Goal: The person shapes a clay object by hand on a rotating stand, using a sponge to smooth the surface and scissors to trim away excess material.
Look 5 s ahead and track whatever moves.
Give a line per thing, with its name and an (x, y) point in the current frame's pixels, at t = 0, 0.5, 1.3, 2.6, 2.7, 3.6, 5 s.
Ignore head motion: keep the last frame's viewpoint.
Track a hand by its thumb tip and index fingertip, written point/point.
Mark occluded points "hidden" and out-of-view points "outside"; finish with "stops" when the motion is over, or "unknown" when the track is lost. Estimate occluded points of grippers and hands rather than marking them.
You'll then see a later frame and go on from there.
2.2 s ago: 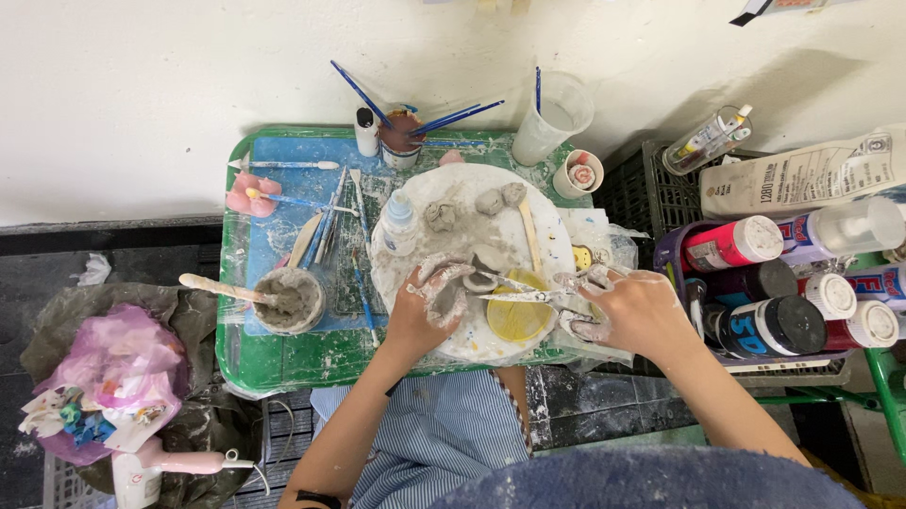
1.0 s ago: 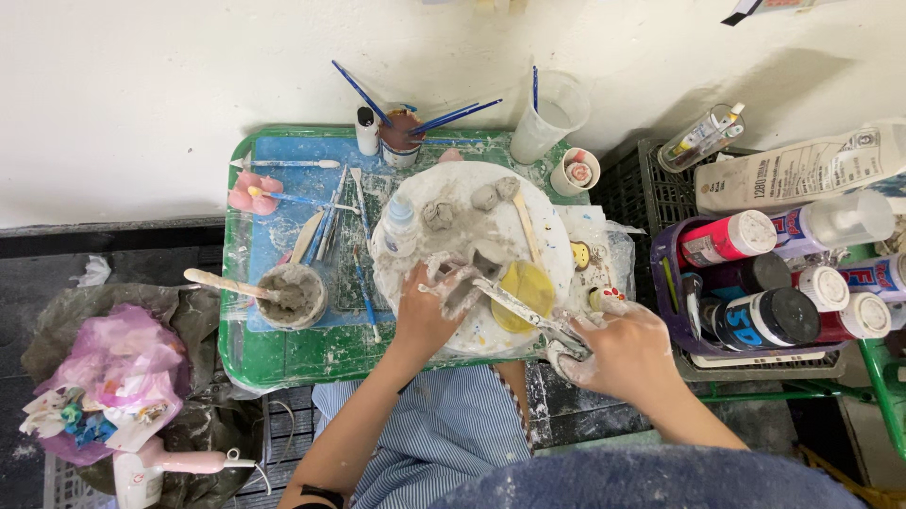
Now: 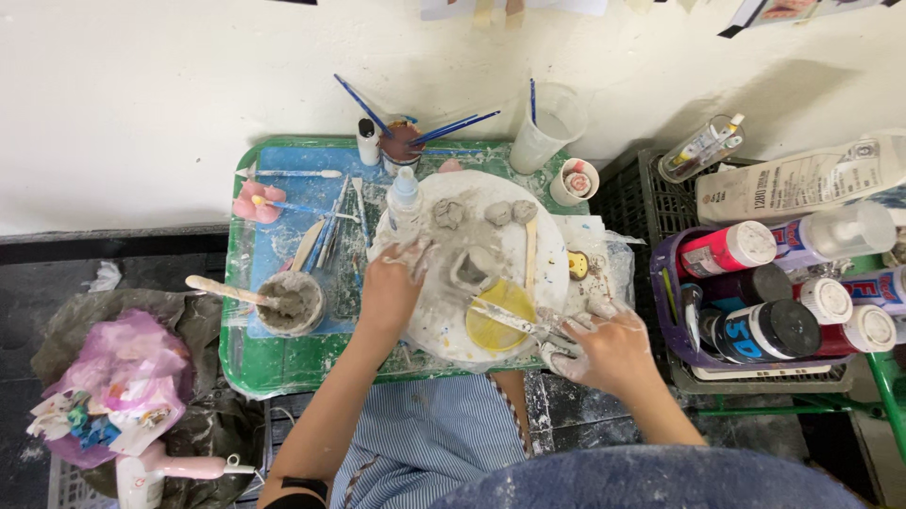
metal scissors: (529, 328) (529, 344) (530, 337) (539, 314) (548, 319) (534, 312) (526, 304)
left hand: (423, 265)/(416, 247) (443, 258)/(441, 255) (438, 290)/(440, 283) (488, 335)/(471, 290) (487, 338)/(470, 292) (493, 332)/(476, 298) (423, 285)/(422, 268)
right hand: (555, 353)/(560, 320) (544, 379)/(551, 328) (543, 367)/(560, 334) (557, 345)/(568, 317) (559, 351)/(575, 323) (553, 353)/(565, 312) (559, 328)/(563, 302)

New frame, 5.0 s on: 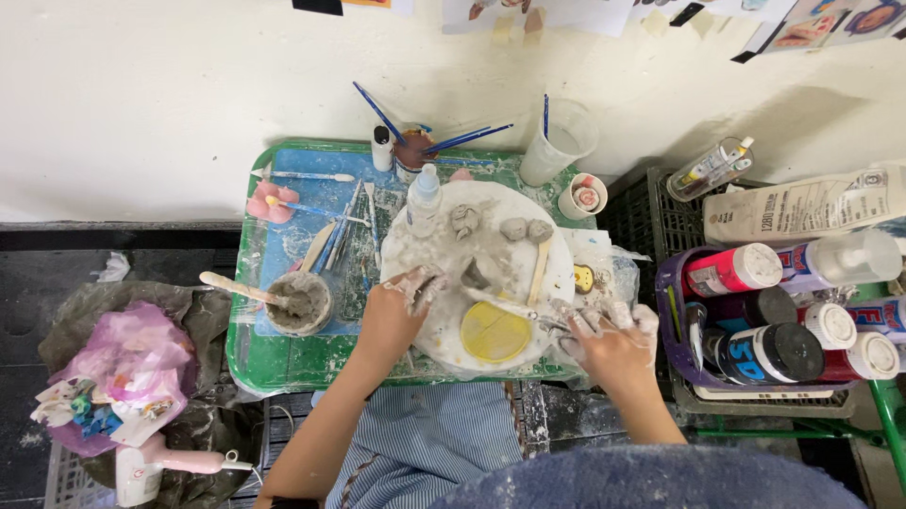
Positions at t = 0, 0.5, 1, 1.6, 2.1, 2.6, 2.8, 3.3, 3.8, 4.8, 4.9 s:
metal scissors: (535, 315) (506, 321) (604, 250) (527, 205) (439, 213) stops
left hand: (436, 292)/(436, 275) (446, 317)/(445, 300) (488, 232)/(490, 197) (488, 219)/(485, 222) (457, 316)/(457, 277) (452, 312)/(470, 285) (451, 311)/(470, 288) (467, 299)/(476, 288) (470, 308)/(486, 290) (480, 320)/(464, 260) (482, 316)/(466, 253)
right hand: (566, 342)/(571, 315) (548, 342)/(530, 316) (599, 271)/(605, 232) (553, 219)/(544, 189) (483, 298)/(504, 244) (496, 288)/(492, 238) (494, 283)/(492, 239) (504, 292)/(497, 232) (514, 289)/(501, 252) (502, 282)/(504, 254) (507, 288)/(512, 248)

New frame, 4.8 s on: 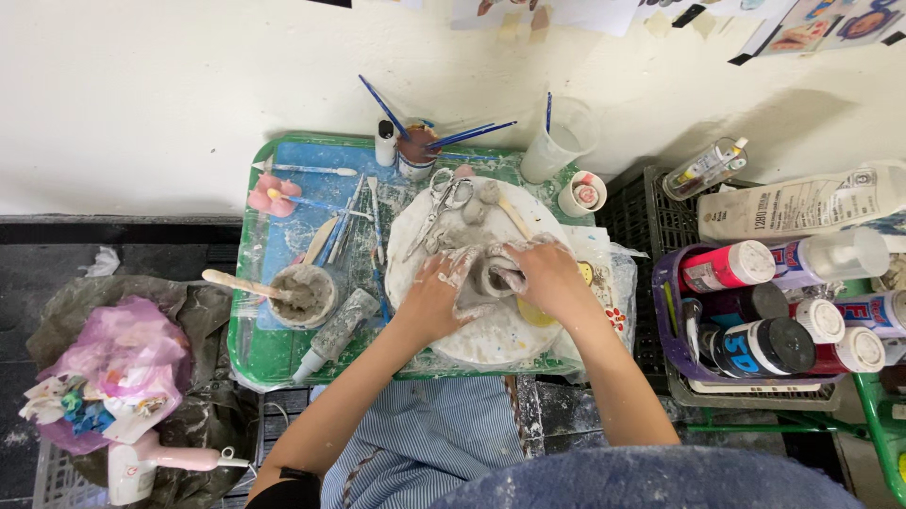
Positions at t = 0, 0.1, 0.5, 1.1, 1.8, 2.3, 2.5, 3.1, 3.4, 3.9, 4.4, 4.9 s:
right hand: (504, 277)/(506, 248) (509, 282)/(515, 242) (523, 279)/(504, 233) (521, 309)/(535, 277) (529, 274)/(538, 270) (524, 303)/(531, 274) (510, 318)/(523, 287) (527, 303)/(528, 280) (528, 306)/(531, 282) (526, 294)/(538, 271) (528, 299)/(530, 283) (536, 284)/(553, 264)

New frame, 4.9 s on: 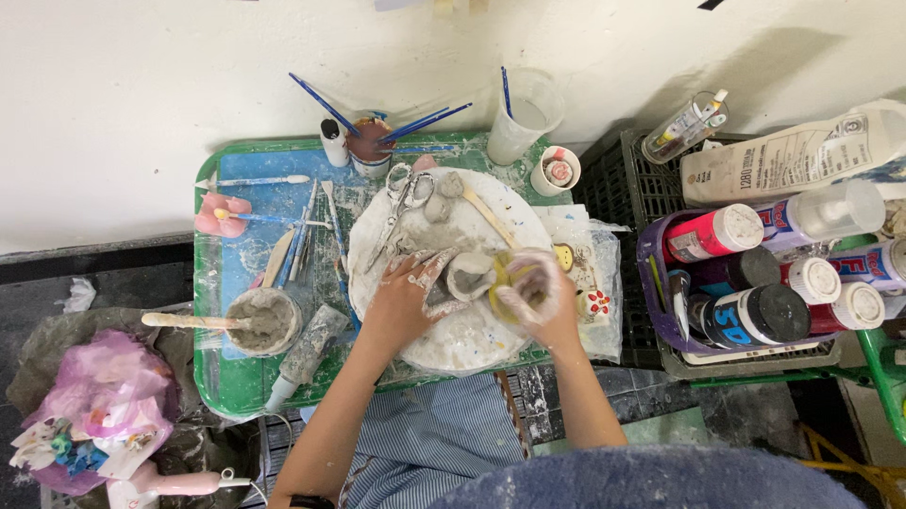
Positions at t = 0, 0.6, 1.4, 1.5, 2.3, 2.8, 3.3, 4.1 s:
small gray clay pot: (469, 276) (470, 274) (460, 267) (461, 265) (460, 272) (457, 276) (454, 275) (449, 279)
left hand: (451, 311)/(439, 258) (451, 312)/(436, 258) (458, 311)/(458, 280) (459, 309)/(459, 282) (468, 307)/(447, 277) (455, 317)/(437, 267) (452, 323)/(425, 277) (444, 315)/(427, 263)
right hand: (501, 285)/(517, 261) (504, 276)/(507, 265) (484, 284)/(490, 260) (487, 286)/(494, 261) (492, 282)/(494, 263) (468, 288)/(481, 252) (466, 281)/(460, 255) (470, 290)/(475, 252)

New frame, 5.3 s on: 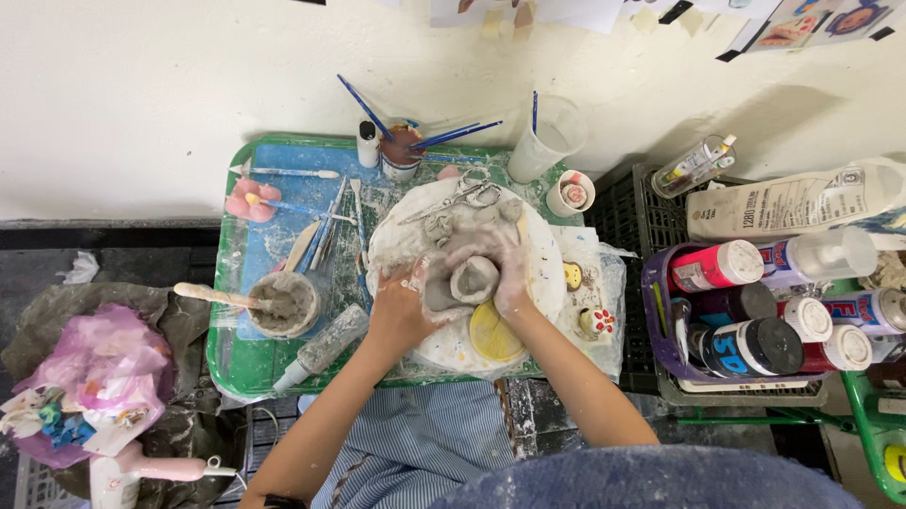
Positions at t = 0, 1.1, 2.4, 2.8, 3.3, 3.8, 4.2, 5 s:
left hand: (452, 322)/(428, 262) (468, 323)/(441, 263) (464, 335)/(450, 288) (458, 334)/(449, 301) (460, 317)/(448, 287) (460, 324)/(450, 290) (463, 322)/(446, 280) (450, 332)/(450, 301)
right hand: (524, 237)/(473, 230) (457, 290)/(461, 257) (497, 283)/(481, 258) (501, 280)/(484, 253) (464, 282)/(484, 247) (474, 282)/(492, 248) (498, 275)/(502, 239) (490, 308)/(523, 278)

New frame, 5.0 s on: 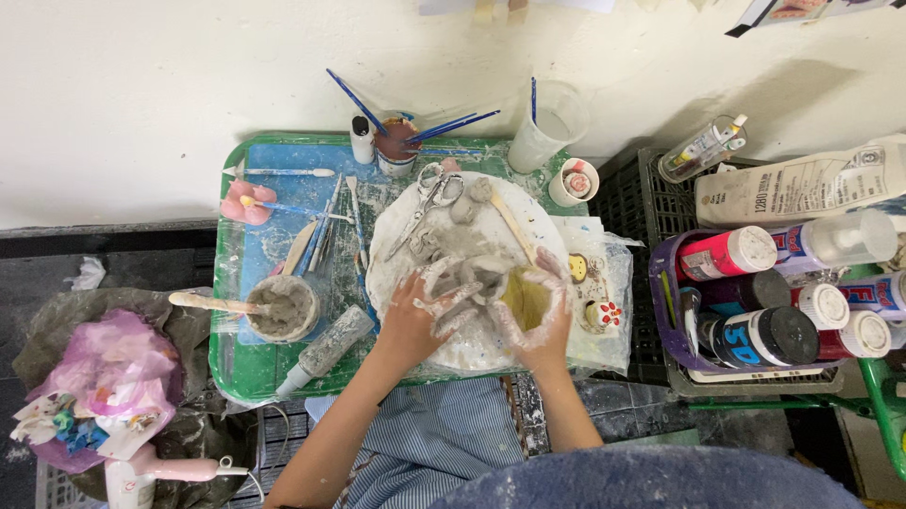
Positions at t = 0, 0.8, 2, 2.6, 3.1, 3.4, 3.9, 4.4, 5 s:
left hand: (451, 330)/(450, 298) (460, 314)/(472, 285) (453, 326)/(451, 313) (475, 326)/(469, 301) (475, 315)/(477, 290) (453, 313)/(434, 267) (457, 286)/(443, 245) (469, 310)/(456, 246) (479, 304)/(464, 248)
right hand: (490, 306)/(522, 275) (487, 294)/(518, 256) (498, 313)/(506, 286) (518, 308)/(518, 279) (512, 322)/(503, 294) (514, 305)/(519, 284) (511, 278)/(518, 259) (502, 287)/(516, 248) (515, 291)/(545, 264)

